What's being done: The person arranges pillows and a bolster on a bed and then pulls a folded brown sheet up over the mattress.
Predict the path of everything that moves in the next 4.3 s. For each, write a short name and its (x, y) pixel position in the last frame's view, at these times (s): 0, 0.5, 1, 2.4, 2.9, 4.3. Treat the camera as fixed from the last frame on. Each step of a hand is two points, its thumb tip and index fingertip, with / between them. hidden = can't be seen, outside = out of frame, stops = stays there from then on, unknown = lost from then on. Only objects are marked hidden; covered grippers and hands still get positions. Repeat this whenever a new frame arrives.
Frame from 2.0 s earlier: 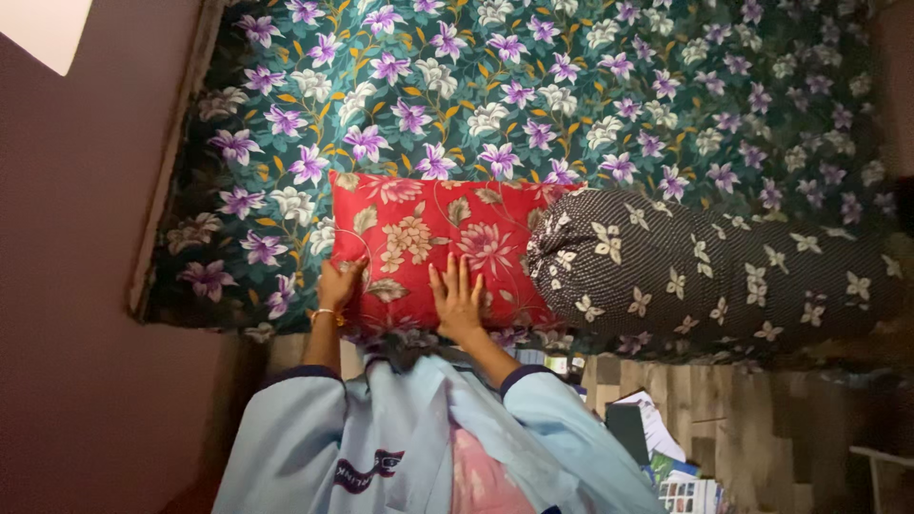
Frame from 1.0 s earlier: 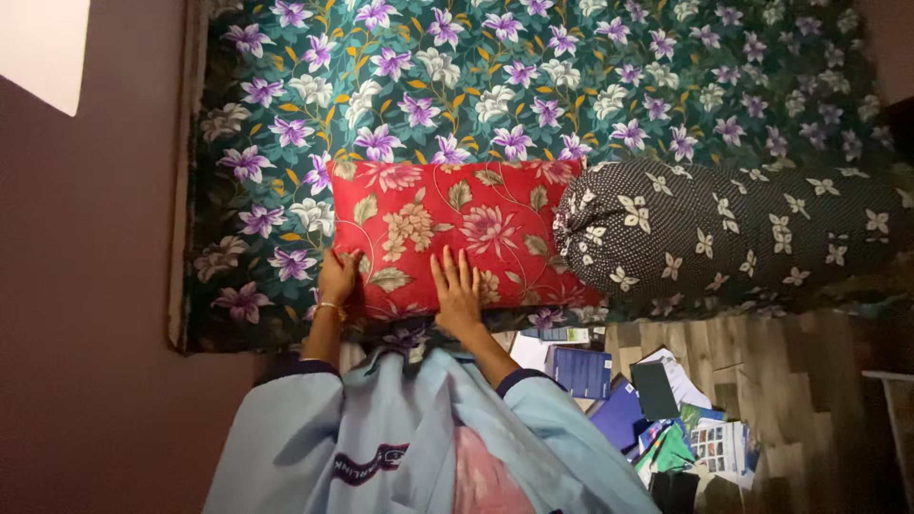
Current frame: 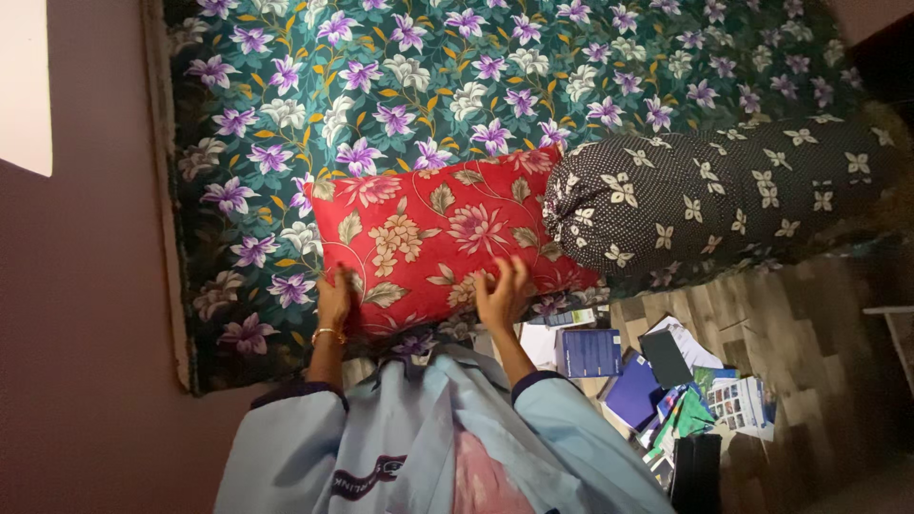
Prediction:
red floral pillow: (443, 238) (451, 236) (429, 237) (420, 236) (420, 235) (418, 223)
left hand: (340, 267)/(322, 273) (374, 270)/(346, 265) (345, 269)/(328, 260) (314, 268)/(284, 280) (317, 273)/(304, 286) (437, 250)/(409, 215)
right hand: (475, 274)/(499, 258) (518, 260)/(505, 259) (500, 270)/(492, 270) (482, 249)/(500, 246) (454, 249)/(475, 214) (461, 255)/(480, 220)

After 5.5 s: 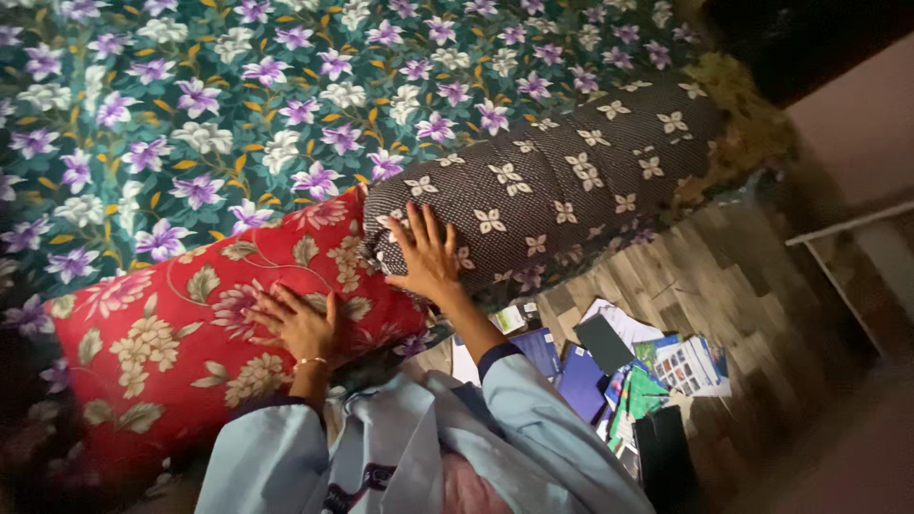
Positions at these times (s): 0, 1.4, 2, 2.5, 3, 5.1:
left hand: (335, 296)/(275, 286) (336, 294)/(275, 284) (349, 276)/(298, 259) (451, 248)/(440, 209) (478, 247)/(450, 207) unknown
right hand: (388, 280)/(393, 219) (391, 276)/(373, 248) (379, 280)/(384, 242) (396, 294)/(431, 251) (454, 307)/(470, 258) (646, 170)/(653, 131)

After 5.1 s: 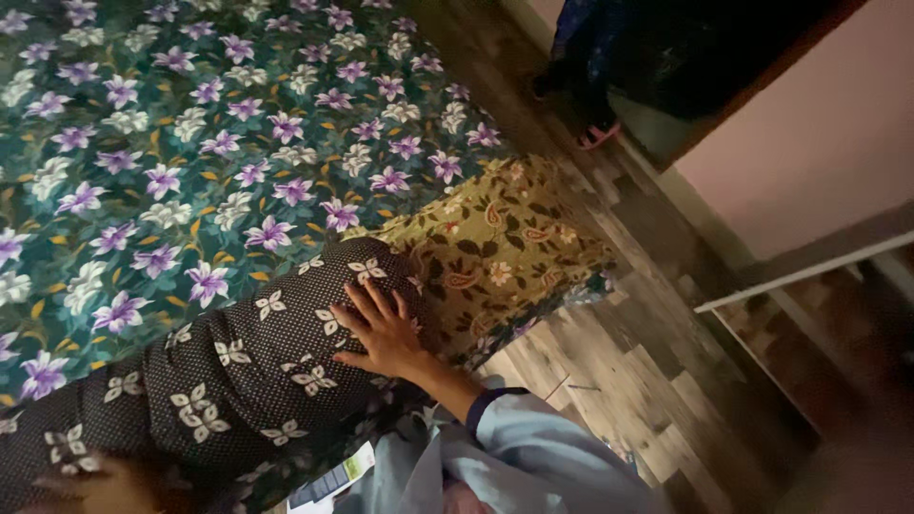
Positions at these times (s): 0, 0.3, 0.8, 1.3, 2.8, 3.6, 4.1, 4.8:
olive paisley pillow: (493, 250) (493, 250) (493, 250) (493, 250) (493, 250) (493, 250) (493, 250) (479, 287)
right hand: (337, 356)/(336, 306) (351, 351)/(345, 305) (366, 358)/(366, 297) (370, 363)/(364, 303) (374, 361)/(373, 299) (389, 336)/(398, 296) (390, 327)/(397, 300) (402, 312)/(403, 302)

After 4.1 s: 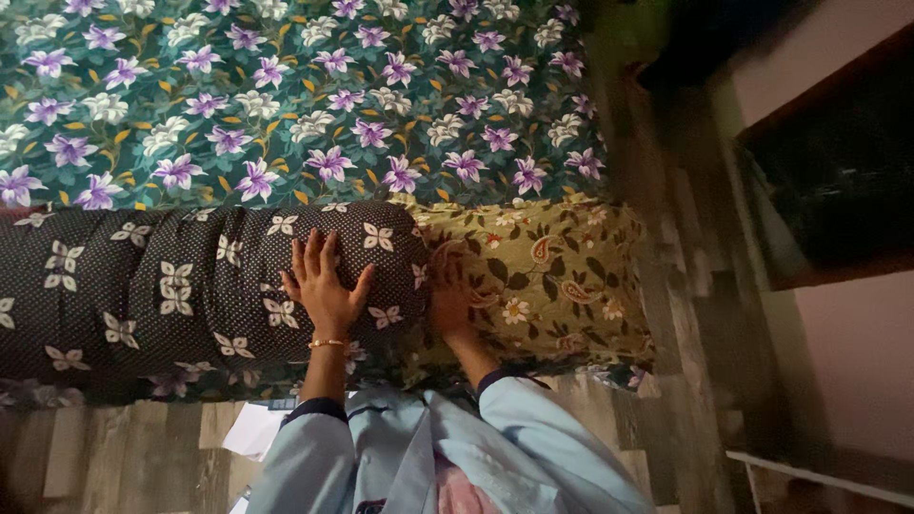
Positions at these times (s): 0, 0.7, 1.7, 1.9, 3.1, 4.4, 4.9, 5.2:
black dotted bolster with white flowers: (160, 293) (160, 293) (160, 293) (160, 293) (203, 324) (147, 308) stops
olive paisley pillow: (526, 286) (524, 294) (517, 293) (513, 292) (466, 317) (466, 317) (502, 302) (505, 297)
left hand: (373, 264)/(333, 232) (418, 285)/(391, 226) (407, 294)/(403, 262) (416, 293)/(404, 262) (214, 383)/(229, 368) (264, 291)/(222, 279) (390, 304)/(377, 248) (390, 305)/(379, 250)
right hand: (424, 287)/(443, 264) (443, 278)/(448, 269) (461, 287)/(472, 282) (455, 291)/(470, 281) (297, 272)/(321, 249) (307, 280)/(310, 253) (426, 325)/(445, 296) (448, 301)/(450, 293)

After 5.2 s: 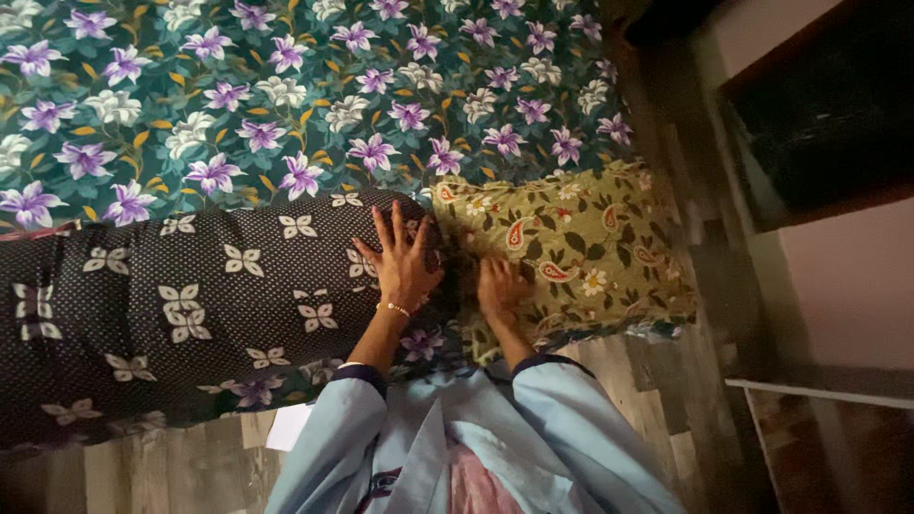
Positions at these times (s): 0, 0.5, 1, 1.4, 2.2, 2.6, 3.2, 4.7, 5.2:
olive paisley pillow: (566, 254) (569, 249) (557, 249) (580, 247) (578, 261) (602, 246) (576, 255) (555, 255) (549, 251)
left hand: (440, 273)/(427, 218) (442, 274)/(428, 217) (444, 265)/(427, 216) (490, 300)/(468, 271) (502, 292)/(475, 287) (506, 278)/(480, 259) (485, 281)/(449, 283) (463, 295)/(445, 298) (453, 280)/(428, 297)
right hand: (485, 267)/(486, 259) (467, 258)/(471, 255) (464, 278)/(470, 269) (537, 257)/(537, 252) (622, 255)/(617, 252) (656, 236)/(662, 235) (676, 243)/(678, 254) (647, 264)/(657, 259) (648, 247)/(655, 245)

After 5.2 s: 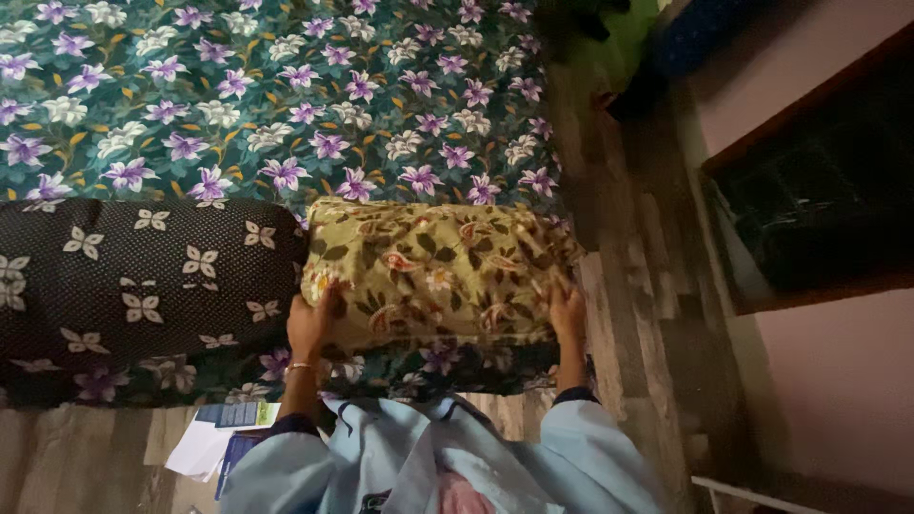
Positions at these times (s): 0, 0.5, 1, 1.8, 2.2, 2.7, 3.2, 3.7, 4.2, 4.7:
black dotted bolster with white flowers: (60, 286) (60, 286) (60, 286) (60, 286) (60, 286) (60, 286) (60, 286) (39, 295) (43, 295) (33, 299)
olive paisley pillow: (436, 274) (437, 292) (431, 300) stops
left hand: (330, 291)/(312, 308) (340, 332)/(308, 344) (364, 308)/(315, 299) (415, 299)/(389, 259) (411, 300)/(386, 263) (372, 317)/(352, 281) (205, 351)/(224, 356) (129, 357)/(147, 347) (135, 352)/(148, 347) (143, 355)/(69, 386)
right hand: (553, 285)/(569, 284) (544, 326)/(556, 322) (565, 286)/(604, 282) (458, 297)/(482, 263) (457, 296)/(480, 263) (455, 298)/(476, 265) (363, 275)/(372, 269) (285, 287)/(307, 272) (299, 292)/(310, 297) (303, 289)/(321, 295)

